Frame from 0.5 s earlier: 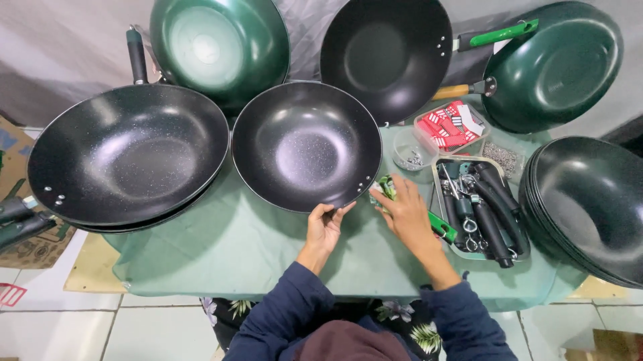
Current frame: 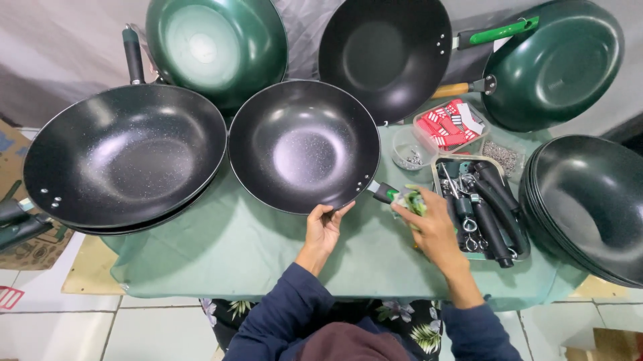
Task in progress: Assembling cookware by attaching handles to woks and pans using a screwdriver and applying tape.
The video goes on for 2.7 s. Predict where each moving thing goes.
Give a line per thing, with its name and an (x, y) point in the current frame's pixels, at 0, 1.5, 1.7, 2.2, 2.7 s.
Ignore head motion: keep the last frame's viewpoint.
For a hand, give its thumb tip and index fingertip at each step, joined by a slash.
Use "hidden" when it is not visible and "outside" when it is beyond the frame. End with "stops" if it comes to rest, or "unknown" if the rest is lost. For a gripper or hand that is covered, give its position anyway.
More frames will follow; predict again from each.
green patterned cloth: (410, 202) (412, 198) (384, 187) (422, 204) (413, 201)
left hand: (332, 209)/(334, 200) (332, 209)/(334, 201) (330, 209)/(333, 201) (331, 209)/(334, 200) (329, 205)/(324, 209)
right hand: (402, 215)/(391, 207) (402, 214)/(398, 196) (377, 205)/(372, 190) (413, 221)/(407, 203) (411, 221)/(399, 205)

